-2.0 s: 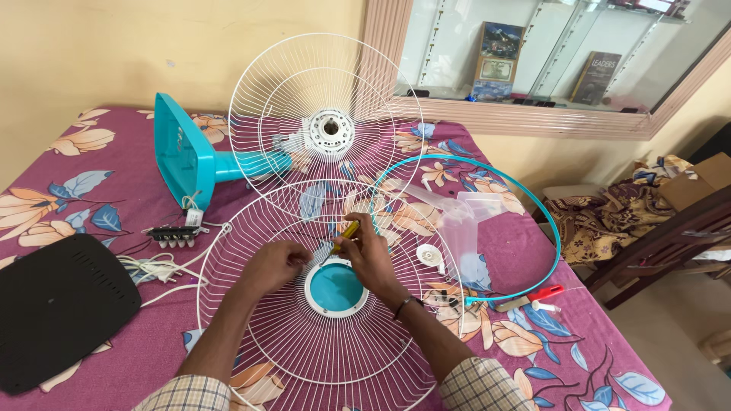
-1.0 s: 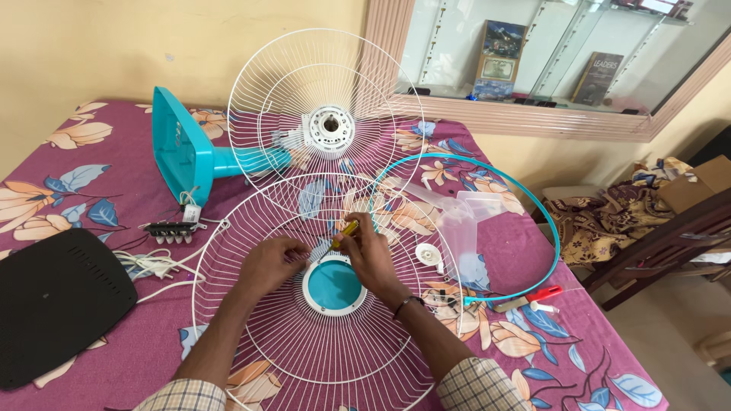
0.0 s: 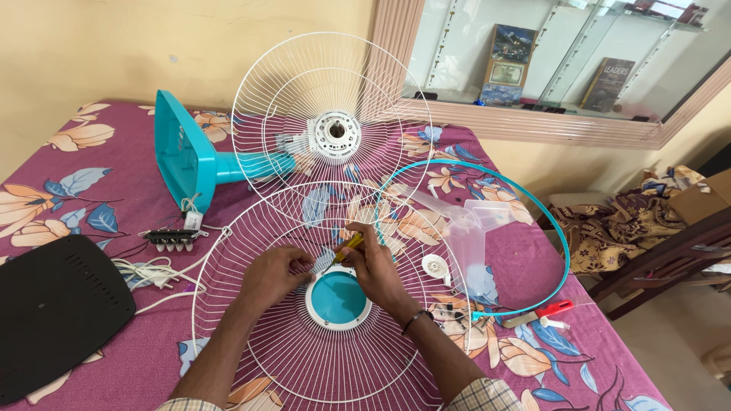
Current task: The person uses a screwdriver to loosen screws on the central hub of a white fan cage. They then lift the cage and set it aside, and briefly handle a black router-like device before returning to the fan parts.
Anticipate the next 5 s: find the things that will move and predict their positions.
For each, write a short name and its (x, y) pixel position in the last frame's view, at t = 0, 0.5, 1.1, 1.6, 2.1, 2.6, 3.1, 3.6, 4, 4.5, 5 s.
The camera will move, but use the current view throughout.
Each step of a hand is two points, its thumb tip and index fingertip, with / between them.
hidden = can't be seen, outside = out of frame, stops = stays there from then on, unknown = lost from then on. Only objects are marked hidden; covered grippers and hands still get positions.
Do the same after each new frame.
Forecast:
yellow-handled screwdriver: (347, 248) (345, 249) (342, 250) (335, 254) (347, 240) (343, 245) (339, 248) (339, 247) (340, 246) (340, 245) (332, 248)
right hand: (347, 249)/(346, 228) (345, 250)/(345, 231) (344, 250)/(343, 231) (323, 260)/(334, 246) (342, 239)/(352, 237) (347, 246)/(347, 222) (344, 249)/(342, 227) (344, 249)/(343, 226) (343, 249)/(343, 225) (341, 247)/(344, 220) (328, 253)/(325, 232)

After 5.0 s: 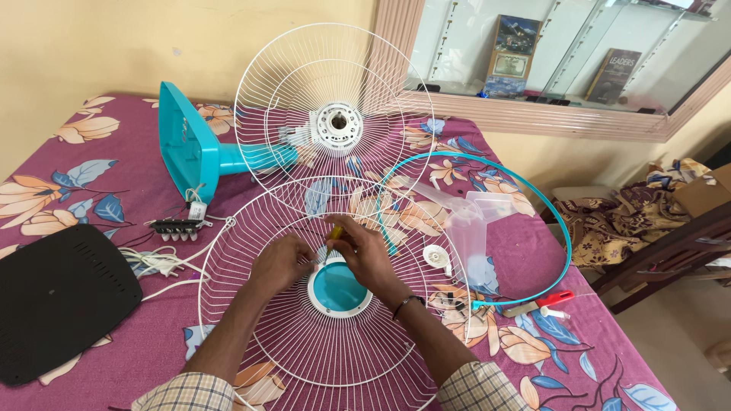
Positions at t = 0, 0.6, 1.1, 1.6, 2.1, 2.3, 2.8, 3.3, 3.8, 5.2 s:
yellow-handled screwdriver: (333, 237) (360, 227) (348, 236) (342, 239) (338, 239) (334, 241) (334, 239) (352, 232) (347, 237) (333, 240)
right hand: (330, 243)/(326, 222) (351, 224)/(364, 215) (351, 237)/(348, 208) (346, 241)/(341, 215) (339, 243)/(337, 211) (332, 244)/(325, 214) (323, 243)/(335, 229) (344, 230)/(355, 222) (349, 238)/(349, 216) (335, 244)/(325, 223)

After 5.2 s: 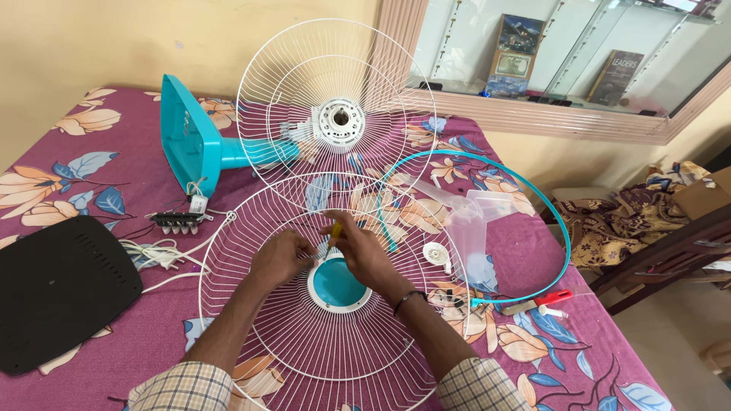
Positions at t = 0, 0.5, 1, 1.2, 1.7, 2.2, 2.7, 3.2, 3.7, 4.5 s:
yellow-handled screwdriver: (333, 235) (333, 230) (356, 227) (362, 219) (345, 234) (345, 234) (341, 233) (345, 234) (345, 233) (336, 233)
right hand: (335, 239)/(325, 219) (326, 233)/(335, 217) (348, 223)/(364, 211) (363, 214)/(373, 202) (346, 237)/(346, 210) (345, 237)/(345, 210) (339, 236)/(336, 210) (345, 233)/(345, 206) (344, 234)/(344, 207) (337, 235)/(328, 214)

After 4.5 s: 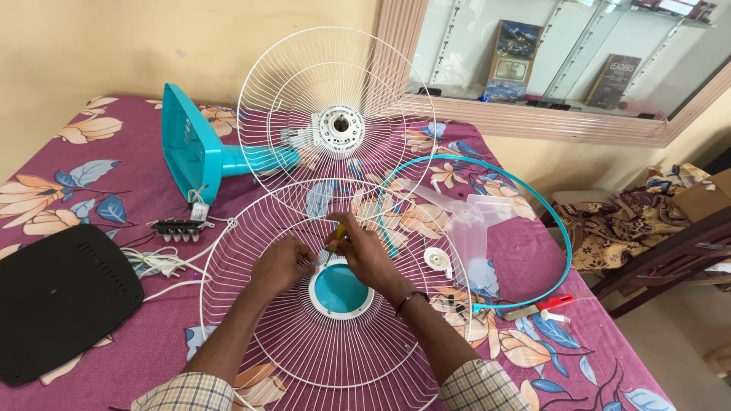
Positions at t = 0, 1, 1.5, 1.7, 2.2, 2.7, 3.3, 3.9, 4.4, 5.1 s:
yellow-handled screwdriver: (336, 237) (333, 235) (350, 232) (354, 229) (348, 235) (343, 238) (334, 236) (345, 236) (357, 232) (346, 241)
left hand: (316, 271)/(312, 261) (317, 271)/(312, 260) (317, 270)/(313, 260) (318, 270)/(314, 259) (317, 270)/(313, 259) (318, 270)/(313, 260) (316, 270)/(312, 260) (316, 267)/(311, 258) (303, 249)/(309, 244) (300, 252)/(306, 245)
right hand: (337, 240)/(328, 219) (322, 236)/(333, 222) (338, 233)/(359, 218) (346, 225)/(358, 211) (347, 234)/(348, 214) (341, 239)/(340, 222) (325, 239)/(333, 227) (337, 237)/(348, 227) (354, 234)/(355, 215) (345, 246)/(341, 232)

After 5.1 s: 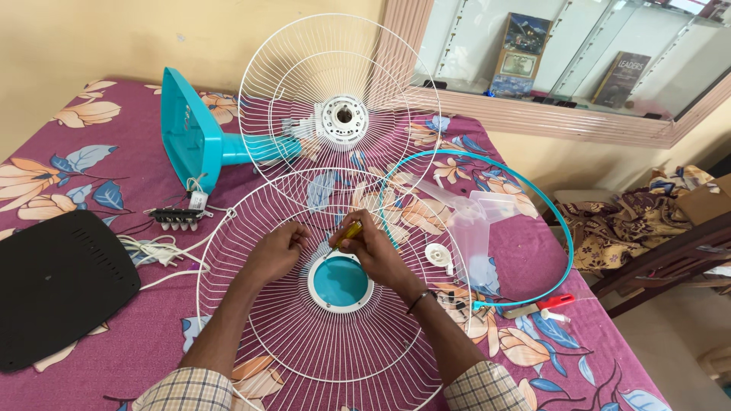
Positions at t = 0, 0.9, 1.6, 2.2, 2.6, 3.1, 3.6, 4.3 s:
yellow-handled screwdriver: (347, 235) (326, 231) (347, 225) (345, 231) (342, 232) (327, 237) (334, 230) (323, 235)
right hand: (346, 240)/(343, 226) (318, 238)/(327, 220) (340, 226)/(351, 220) (342, 237)/(342, 224) (337, 240)/(338, 224) (323, 247)/(324, 231) (329, 241)/(331, 224) (311, 239)/(324, 217)

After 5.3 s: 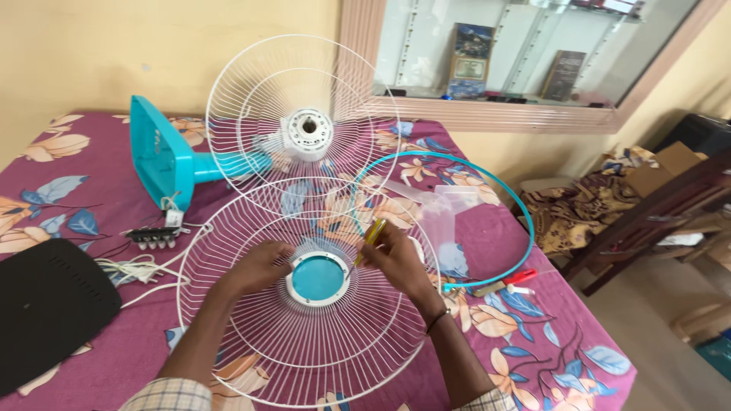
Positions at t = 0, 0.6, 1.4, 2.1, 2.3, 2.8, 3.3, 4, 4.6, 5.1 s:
yellow-handled screwdriver: (369, 241) (378, 268) (369, 258) (410, 256) (383, 267) (320, 275) (312, 279) stops
white fan cage with teal center cap: (318, 279) (318, 279) (302, 255) (260, 214) (254, 210) (261, 213) (275, 219) (304, 208) (303, 211) (277, 240)
left hand: (294, 268)/(294, 251) (219, 255)/(185, 233) (180, 275)/(192, 254) (138, 273)/(143, 242) (128, 278)/(133, 247) (134, 280)/(147, 253) (156, 280)/(163, 251) (168, 280)/(190, 275) (143, 294)/(103, 279) (113, 314)/(95, 289)
right hand: (361, 244)/(366, 241) (367, 273)/(374, 272) (363, 262)/(367, 252) (411, 249)/(405, 248) (379, 261)/(389, 254) (336, 285)/(343, 276) (418, 247)/(391, 249) (401, 261)/(388, 260) (396, 261)/(391, 245) (381, 270)/(375, 256)

